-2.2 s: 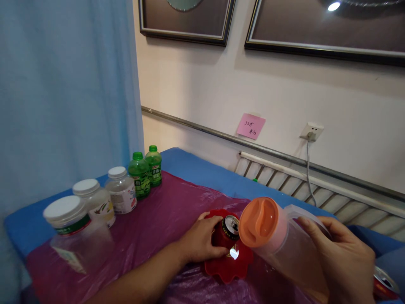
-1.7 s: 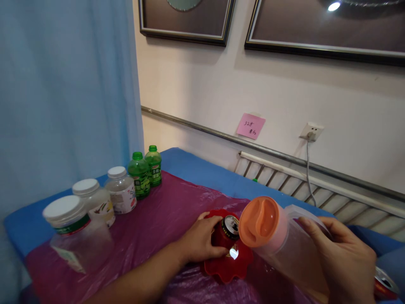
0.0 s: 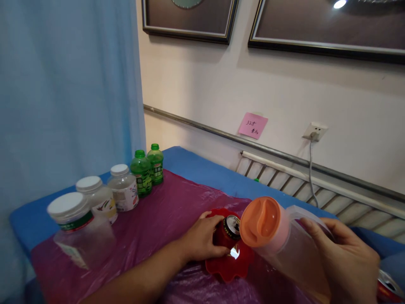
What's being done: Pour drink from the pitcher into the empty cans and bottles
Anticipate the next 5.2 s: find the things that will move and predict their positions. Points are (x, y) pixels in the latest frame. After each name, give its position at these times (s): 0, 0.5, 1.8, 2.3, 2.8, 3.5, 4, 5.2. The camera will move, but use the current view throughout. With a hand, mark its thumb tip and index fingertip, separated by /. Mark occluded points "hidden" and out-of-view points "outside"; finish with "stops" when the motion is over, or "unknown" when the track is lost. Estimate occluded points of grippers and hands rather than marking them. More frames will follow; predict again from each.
clear pitcher with orange lid: (290, 247) (291, 247) (292, 248) (291, 248) (281, 241) (287, 228) (285, 223) (299, 233)
red can with black rim: (228, 233) (228, 233) (228, 233) (228, 232) (228, 232) (226, 223) (227, 221) outside
left hand: (229, 255)/(233, 226) (229, 256)/(233, 225) (229, 255)/(235, 223) (229, 255)/(234, 224) (227, 255)/(231, 222) (228, 236)/(228, 211) (229, 232)/(228, 208) (235, 242)/(237, 217)
right hand: (302, 221)/(309, 224) (303, 220)/(309, 225) (302, 224)/(310, 224) (302, 224)/(310, 224) (303, 212)/(306, 225) (321, 210)/(309, 209) (331, 209)/(324, 205) outside/(369, 300)

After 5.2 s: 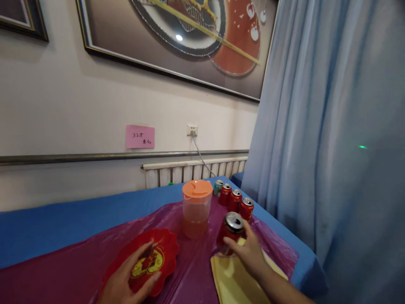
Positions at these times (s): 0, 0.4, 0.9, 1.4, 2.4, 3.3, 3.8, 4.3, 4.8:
red can with black rim: (230, 233) (260, 224) (260, 227) stops
clear bottle with green neck band: hidden hidden hidden hidden (109, 241) (154, 244) (152, 246) (151, 251) (143, 252)
white bottle cap: hidden hidden hidden hidden (149, 235) (186, 234) (183, 239) (181, 238) (175, 237)
left hand: (154, 270)/(151, 245) (150, 267)/(149, 245) (152, 272)/(156, 250) (145, 292)/(152, 269) (139, 282)/(144, 273) (71, 252)/(64, 258) (56, 261)/(48, 261) (133, 272)/(143, 239) (125, 266)/(130, 241)
right hand: (225, 237)/(231, 218) (255, 222)/(261, 214) (255, 228)/(265, 221) outside (110, 263)/(134, 226) (176, 243)/(182, 228) (172, 247)/(180, 231) (168, 249)/(174, 233) (173, 240)/(173, 231)

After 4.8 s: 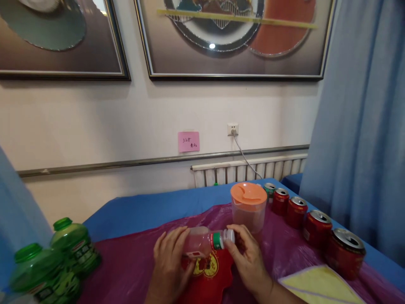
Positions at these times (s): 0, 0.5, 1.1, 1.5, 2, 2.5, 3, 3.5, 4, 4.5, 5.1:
clear pitcher with orange lid: (248, 210) (248, 210) (248, 210) (248, 210) (248, 210) (248, 210) (247, 213) (249, 214) (237, 210) (250, 216) (245, 214)
clear bottle with green neck band: (200, 242) (200, 246) (198, 244) (193, 239) (185, 238) (192, 241) (191, 240) (192, 241) (190, 244) (196, 248) (194, 250)
white bottle cap: (229, 237) (228, 239) (224, 238) (231, 233) (240, 301) outside outside outside hidden hidden hidden
left hand: (188, 253)/(190, 232) (188, 258)/(191, 234) (186, 257)/(189, 232) (189, 251)/(184, 229) (191, 249)/(181, 237) (195, 253)/(187, 243) (194, 252)/(184, 237) (195, 254)/(185, 238) (194, 258)/(185, 237) (197, 265)/(191, 241) (195, 268)/(189, 244)
right hand: (227, 241)/(226, 230) (228, 242)/(225, 232) (228, 247)/(223, 229) (229, 237)/(231, 226) outside/(246, 303) outside/(251, 303) (257, 196)/(254, 195) (254, 191)/(248, 191) (249, 178)/(255, 187) (258, 180)/(263, 187) (252, 180)/(258, 186)

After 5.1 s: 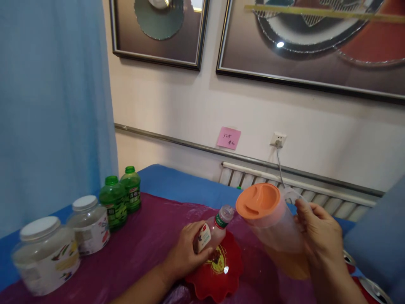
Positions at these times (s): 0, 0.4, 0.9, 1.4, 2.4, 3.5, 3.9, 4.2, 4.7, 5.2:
clear pitcher with orange lid: (275, 230) (269, 212) (268, 216) (271, 219) (271, 221) (268, 218) stops
right hand: (296, 199)/(299, 208) (292, 179)/(297, 194) (287, 176)/(294, 194) (284, 178)/(295, 196) (279, 178)/(290, 194) (277, 174)/(290, 191) stops

